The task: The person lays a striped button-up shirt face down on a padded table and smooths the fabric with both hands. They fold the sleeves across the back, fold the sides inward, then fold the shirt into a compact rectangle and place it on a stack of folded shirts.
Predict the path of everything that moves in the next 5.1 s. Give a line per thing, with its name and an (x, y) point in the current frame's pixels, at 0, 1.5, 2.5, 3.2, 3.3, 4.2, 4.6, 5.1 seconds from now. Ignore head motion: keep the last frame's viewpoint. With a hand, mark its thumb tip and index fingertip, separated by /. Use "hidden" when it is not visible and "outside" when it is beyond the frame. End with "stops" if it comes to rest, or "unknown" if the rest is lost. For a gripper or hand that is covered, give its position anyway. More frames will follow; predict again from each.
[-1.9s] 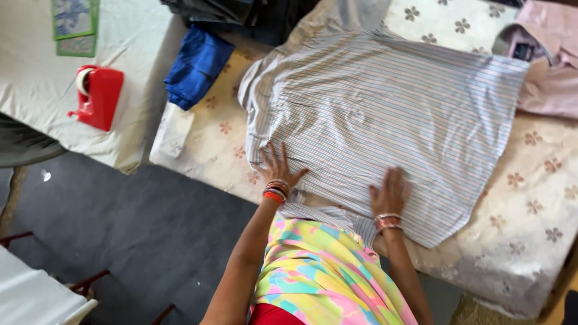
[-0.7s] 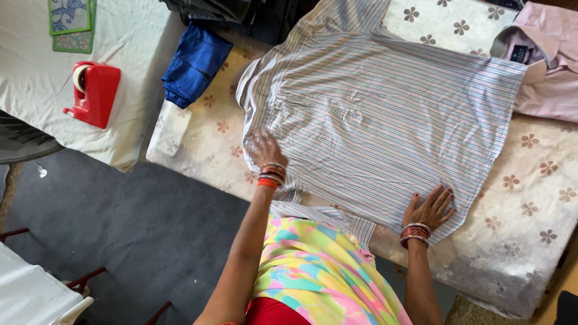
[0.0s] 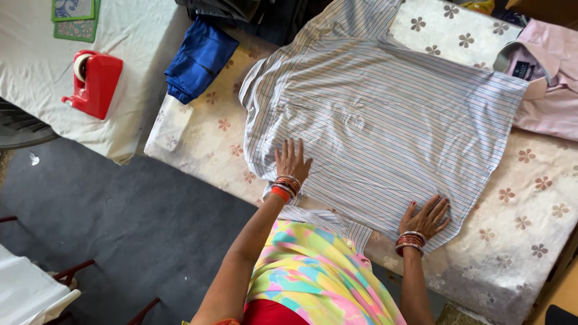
striped button-up shirt: (379, 135) (379, 135) (379, 135) (379, 135) (379, 135) (359, 156) (360, 160) (364, 159)
left hand: (310, 161)/(297, 139) (313, 162)/(310, 135) (337, 138)/(333, 114) (323, 110)/(318, 89) (339, 115)/(337, 94) (288, 65)/(281, 57) (283, 54)/(279, 51) (298, 80)/(292, 56)
right hand: (414, 201)/(440, 193) (351, 181)/(372, 164) (400, 163)/(426, 147) (450, 158)/(483, 148) (414, 140)/(440, 121) (451, 120)/(468, 98) (452, 120)/(471, 97) (453, 117)/(471, 93)

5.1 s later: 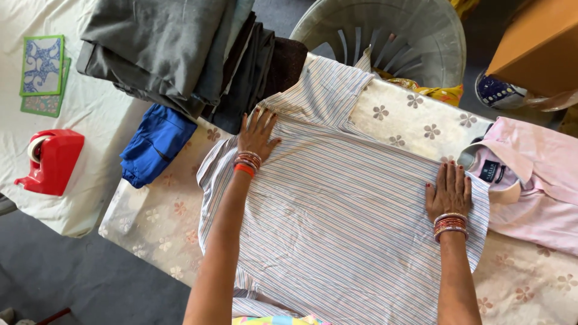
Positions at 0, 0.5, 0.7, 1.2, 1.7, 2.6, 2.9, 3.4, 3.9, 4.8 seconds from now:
left hand: (281, 137)/(275, 114) (265, 128)/(275, 112) (269, 139)/(279, 119) (288, 157)/(274, 132) (355, 177)/(355, 153) (345, 201)/(339, 177) (311, 234)/(308, 209) (271, 219)/(262, 198) (296, 245)/(292, 220) (291, 241)/(285, 214)
right hand: (428, 185)/(445, 163) (431, 181)/(447, 159) (431, 180)/(446, 158) (432, 180)/(449, 158) (373, 199)/(394, 174) (411, 238)/(440, 228) (383, 267)/(410, 256) (426, 304)/(462, 312) (392, 309)/(421, 303) (352, 293)/(379, 279)

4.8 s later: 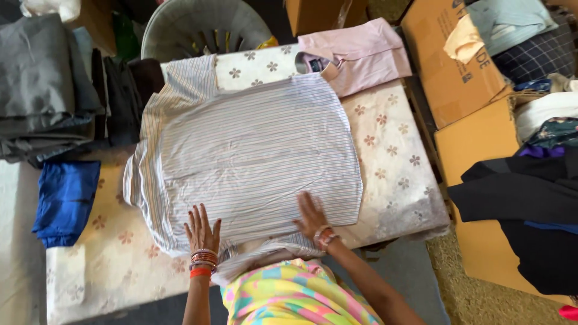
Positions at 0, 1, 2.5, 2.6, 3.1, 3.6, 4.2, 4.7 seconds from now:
striped button-up shirt: (248, 164) (248, 164) (255, 168) (254, 168) (252, 164) (262, 170) (254, 171) (243, 164)
left hand: (221, 218)/(201, 202) (221, 251)/(205, 234) (205, 282)/(186, 277) (215, 283)/(196, 276) (181, 288)/(185, 274) (186, 119)/(186, 102) (151, 214)/(140, 209) (135, 220)/(130, 231)
right hand: (293, 219)/(300, 195) (346, 218)/(354, 195) (348, 220)/(346, 218) (350, 218)/(348, 216) (354, 199)/(349, 196) (345, 172)/(343, 166) (346, 172)/(348, 160) (348, 181)/(354, 174)

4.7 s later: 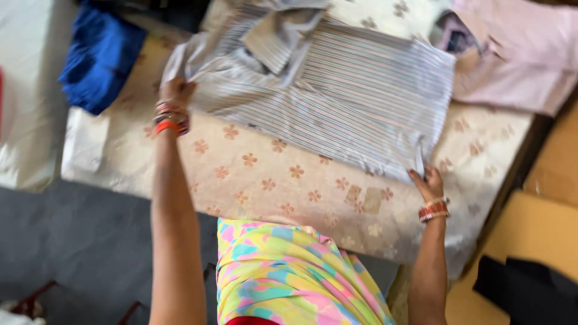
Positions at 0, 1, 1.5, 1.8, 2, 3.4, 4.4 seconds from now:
striped button-up shirt: (325, 90) (353, 94) (349, 93) (350, 96) (345, 100) (319, 128) (311, 137)
left hand: (197, 84)/(189, 90) (219, 100)/(217, 98) (211, 104)/(206, 103) (214, 104)/(206, 105) (206, 110)/(198, 113) (204, 139)/(192, 118) (214, 127)/(230, 149)
right hand: (410, 171)/(422, 168) (426, 176)/(444, 172) (414, 181)/(432, 175) (413, 184)/(431, 178) (414, 191)/(433, 184) (382, 191)/(404, 179) (272, 106)/(271, 87)

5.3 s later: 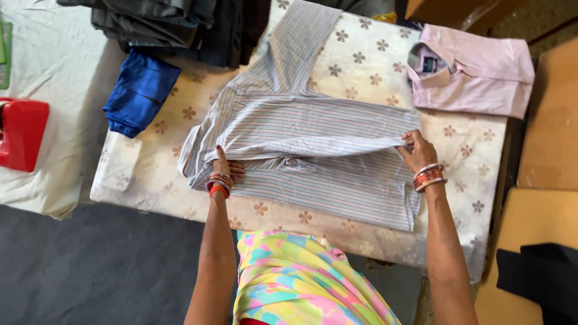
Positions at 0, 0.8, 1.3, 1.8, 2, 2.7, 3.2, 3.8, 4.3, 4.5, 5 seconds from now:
striped button-up shirt: (307, 153) (316, 156) (317, 157) (326, 159) (320, 153) (328, 147) (326, 153) (326, 153) (326, 153) (326, 153) (320, 157)
left hand: (215, 145)/(242, 167) (224, 145)/(244, 167) (229, 145)/(246, 164) (235, 158)/(235, 158) (229, 164)/(230, 163) (227, 161)/(213, 157) (308, 179)/(312, 158) (253, 154)/(247, 135) (236, 155)/(226, 138) (238, 156)/(231, 138) (292, 161)/(288, 159)
right hand: (398, 146)/(406, 140) (379, 178)/(387, 161) (407, 154)/(395, 147) (440, 150)/(437, 152) (429, 190)/(429, 193) (404, 223)/(397, 214) (333, 198)/(344, 176) (376, 207)/(393, 191) (385, 216)/(395, 198) (389, 211)/(397, 194) (395, 202)/(399, 200)

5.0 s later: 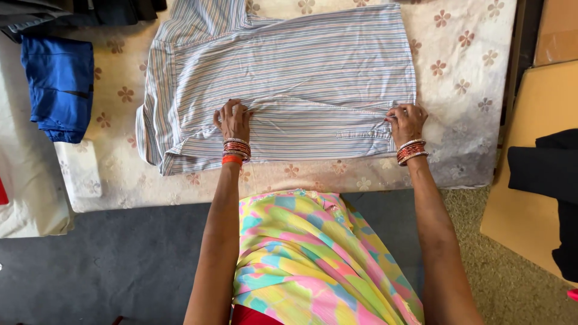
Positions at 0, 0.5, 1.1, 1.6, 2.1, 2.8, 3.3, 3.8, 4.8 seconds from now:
striped button-up shirt: (284, 93) (283, 92) (283, 92) (280, 104) (277, 98) (267, 102) (274, 126) (279, 118) (275, 134)
left hand: (253, 111)/(248, 109) (288, 128)/(285, 106) (225, 85)/(223, 75) (169, 41)/(146, 28) (150, 27)/(145, 26) (155, 41)/(138, 35) (169, 131)/(161, 123) (160, 134)/(166, 128) (158, 113)/(143, 109)
right hand: (384, 118)/(388, 115) (342, 135)/(347, 110) (366, 75)/(365, 58) (371, 22)/outside (387, 19)/(379, 18) (382, 27)/(378, 27) (392, 117)/(387, 116) (388, 118)/(374, 113) outside

